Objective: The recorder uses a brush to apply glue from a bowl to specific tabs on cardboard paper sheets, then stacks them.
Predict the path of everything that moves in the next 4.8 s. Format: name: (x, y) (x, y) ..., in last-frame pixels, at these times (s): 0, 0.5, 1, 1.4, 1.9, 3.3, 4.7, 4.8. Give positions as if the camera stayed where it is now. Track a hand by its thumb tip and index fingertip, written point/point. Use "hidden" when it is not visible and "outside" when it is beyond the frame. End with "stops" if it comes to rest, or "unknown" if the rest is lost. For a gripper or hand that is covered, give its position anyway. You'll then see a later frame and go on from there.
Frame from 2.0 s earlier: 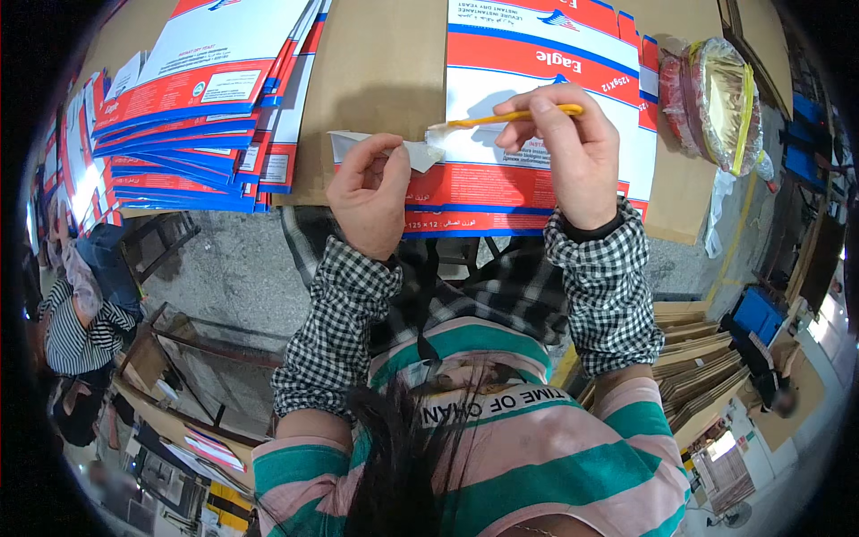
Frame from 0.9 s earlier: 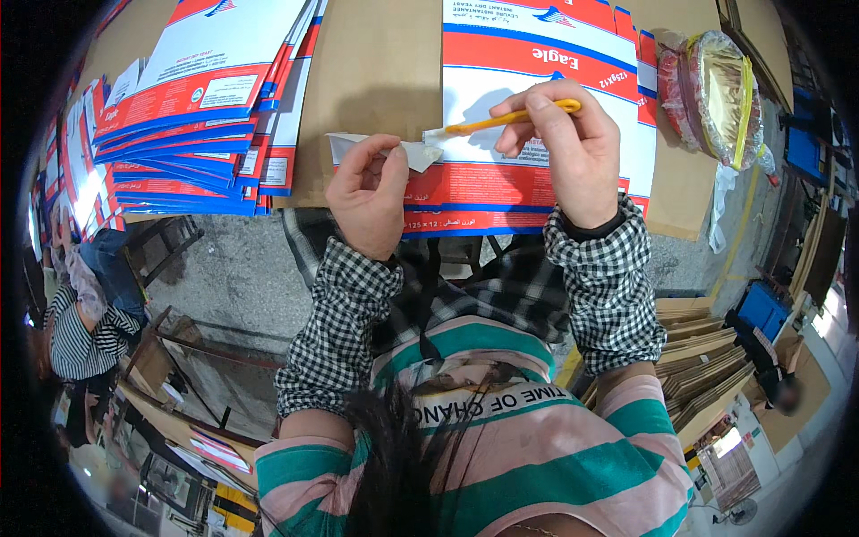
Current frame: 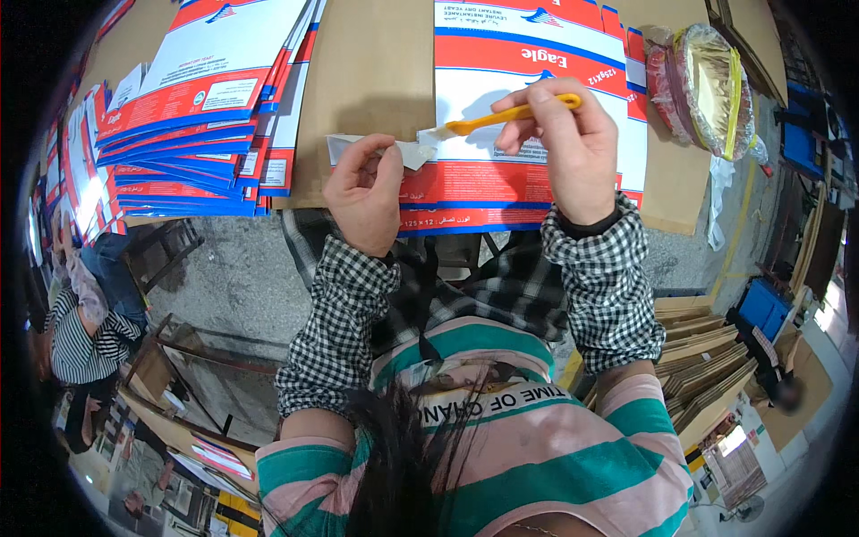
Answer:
yellow glue brush: (499, 117) (498, 115) (521, 110) (472, 223) (487, 237) (443, 187) (569, 222) (558, 226)
red, white and blue Eagle carton sheet: (518, 103) (520, 102) (520, 103) (521, 112) (523, 110) (514, 81) (510, 65) (496, 64)
left hand: (395, 151)/(392, 138) (394, 149)/(391, 137) (396, 145)/(394, 134) (399, 121)/(404, 118) (407, 109)/(403, 101) (397, 96)/(384, 85) (392, 84)/(362, 73) (379, 94)/(356, 79)
right hand: (547, 91)/(528, 94) (544, 83)/(521, 91) (573, 81)/(548, 82) (457, 184)/(452, 145) (486, 186)/(464, 169) (458, 124)/(444, 136) (608, 173)/(580, 142) (603, 179)/(575, 149)

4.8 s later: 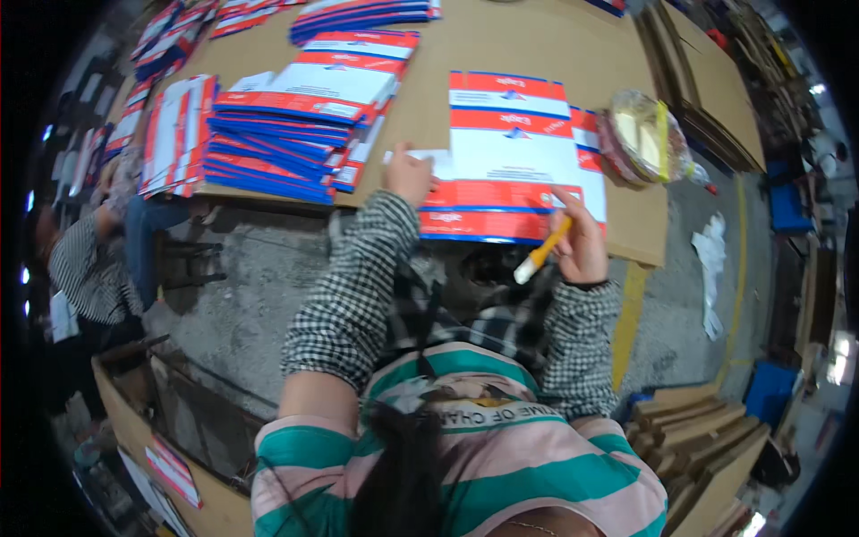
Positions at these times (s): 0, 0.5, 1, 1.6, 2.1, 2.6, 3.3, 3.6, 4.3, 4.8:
yellow glue brush: (545, 248) (577, 259) (565, 263) (566, 261) (581, 266) (560, 249) (546, 221) (557, 225) (563, 208) (585, 188)
red, white and blue Eagle carton sheet: (507, 150) (509, 163) (504, 153) (501, 155) (498, 144) (348, 73) (340, 80) (340, 85) (340, 77) (340, 77)
left hand: (429, 161)/(415, 149) (452, 185)/(453, 177) (424, 185)/(435, 180) (379, 209)/(376, 232) (378, 184)/(388, 178) (224, 102)/(228, 106) (304, 82)/(278, 76) (349, 109)/(327, 88) (373, 49)/(360, 25) (393, 29)/(393, 10)
right hand: (573, 208)/(553, 192) (603, 221)/(587, 204) (600, 226)/(583, 209) (602, 227)/(584, 213) (617, 224)/(598, 206) (596, 199)/(574, 184) (580, 168)/(558, 155) (589, 174)/(568, 159) (600, 164)/(583, 152) (619, 151)/(604, 143)

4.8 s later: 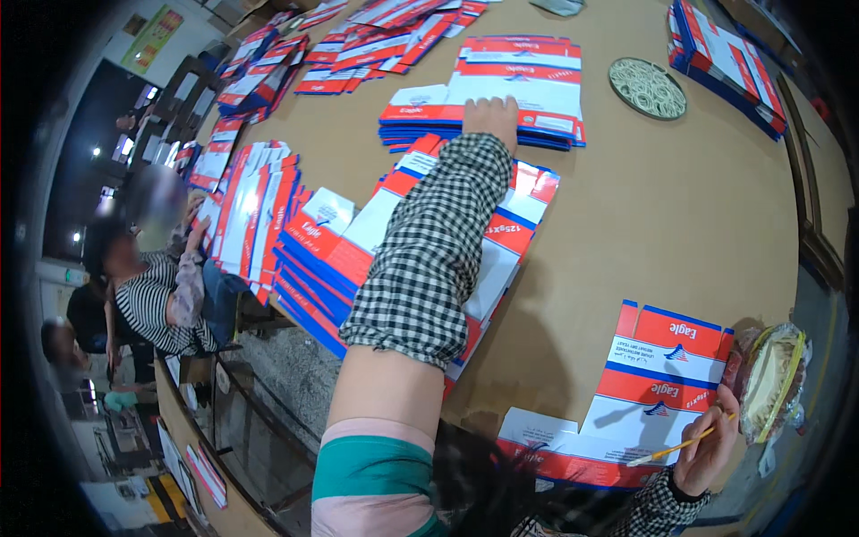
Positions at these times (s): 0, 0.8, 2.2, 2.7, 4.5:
yellow glue brush: (678, 447) outside (634, 482) (643, 432) (627, 431)
red, white and blue Eagle carton sheet: (510, 87) (614, 426) (624, 402) (622, 400) (627, 410)
left hand: (507, 134)/(507, 104) (622, 465)/(634, 438) (534, 383)/(522, 365) (543, 383)/(541, 380) (529, 383)/(523, 354)
right hand: (732, 413)/(723, 388) outside/(737, 506) (684, 482)/(678, 459) (679, 438)/(675, 414) (671, 431)/(661, 414)

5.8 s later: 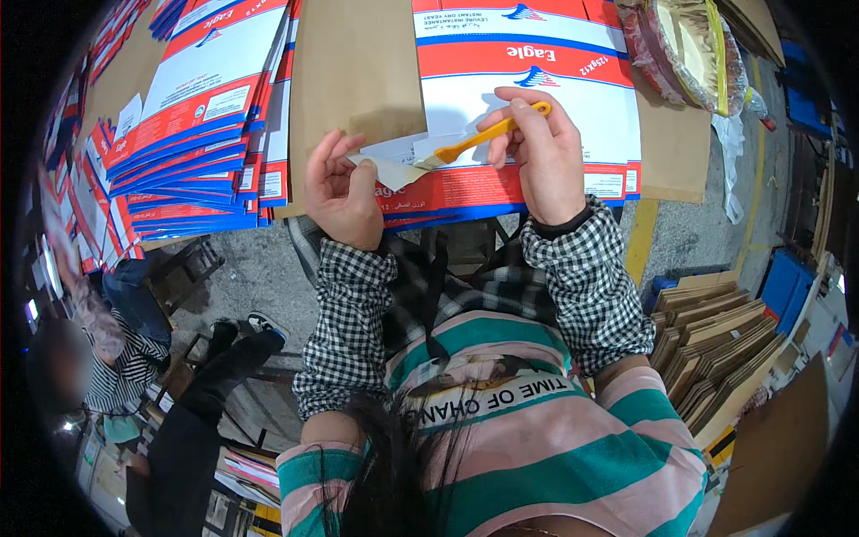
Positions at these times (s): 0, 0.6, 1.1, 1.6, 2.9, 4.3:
yellow glue brush: (483, 136) (482, 153) (484, 147) (489, 157) (482, 149) (482, 134)
right hand: (526, 102)/(503, 94) (535, 126)/(510, 114) (536, 126)/(514, 113) (535, 137)/(513, 124) (535, 124)/(512, 113) (524, 98)/(505, 98)

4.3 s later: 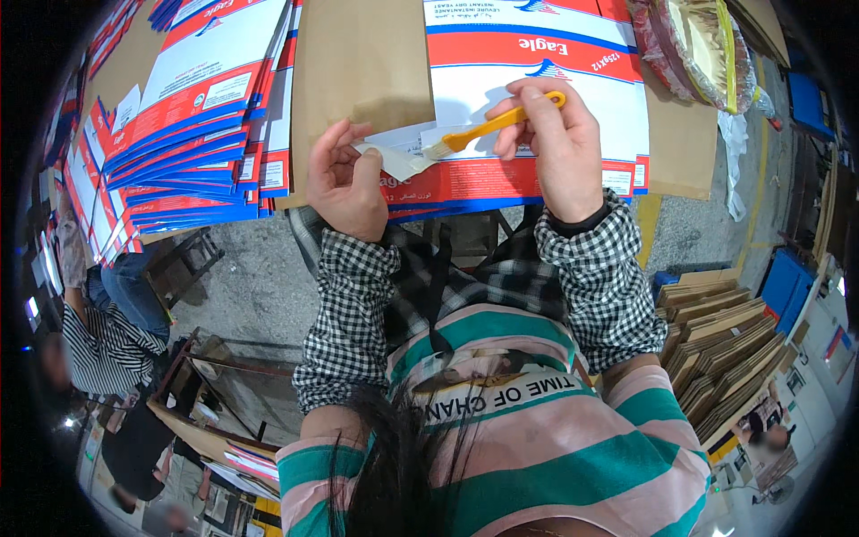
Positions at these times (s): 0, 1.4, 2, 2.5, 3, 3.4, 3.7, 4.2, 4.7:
yellow glue brush: (494, 125) (488, 121) (481, 116) (482, 125) (493, 123) (552, 116) (616, 147) (643, 142) (724, 134)
red, white and blue Eagle carton sheet: (521, 99) (524, 97) (523, 97) (523, 95) (522, 95) (512, 92) (517, 85) (530, 84) (407, 80)
left hand: (369, 151)/(346, 120) (371, 151)/(350, 119) (373, 148)/(349, 117) (374, 147)/(350, 117) (372, 137)/(348, 109) (381, 113)/(362, 96) (380, 88)/(364, 82) (391, 159)/(375, 157) (222, 149)/(240, 134)
right hand: (538, 88)/(517, 88) (530, 89)/(510, 85) (517, 86)/(501, 79) (513, 92)/(496, 90) (542, 87)/(518, 87) (621, 96)/(594, 84) (685, 147)/(662, 129) (695, 155)/(678, 127) (756, 177)/(756, 137)

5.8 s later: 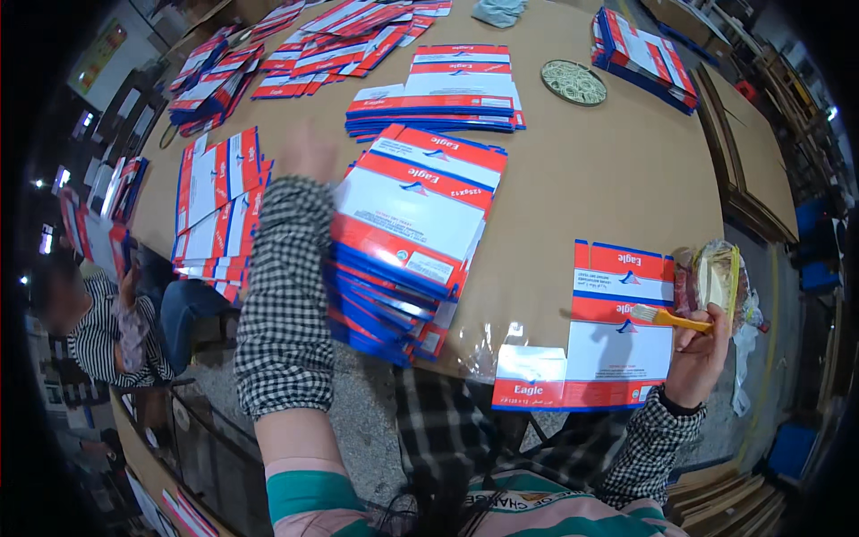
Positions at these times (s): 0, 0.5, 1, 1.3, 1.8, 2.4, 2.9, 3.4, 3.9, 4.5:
yellow glue brush: (671, 320) (708, 340) (733, 384) (726, 407) (748, 357) (729, 296) (730, 312) (609, 346) (585, 347) (582, 354)
red, white and blue Eagle carton sheet: (454, 81) (469, 94) (599, 266) (604, 342) (598, 339) (601, 339) stops
left hand: (329, 139)/(311, 127) (475, 141)/(480, 110) (622, 312)/(635, 277) (615, 402)/(622, 365) (517, 382)/(525, 335) (516, 350)/(516, 331) (521, 338)/(520, 327) (525, 341)/(525, 338) stops
right hand: (728, 325)/(715, 306) (750, 345)/(743, 328) (764, 400)/(763, 379) (754, 422)/(756, 403) (774, 370)/(770, 357) (750, 287)/(741, 284) (746, 310)/(739, 304) (657, 330)/(642, 326) (619, 331)/(603, 329) (615, 343)/(603, 339)

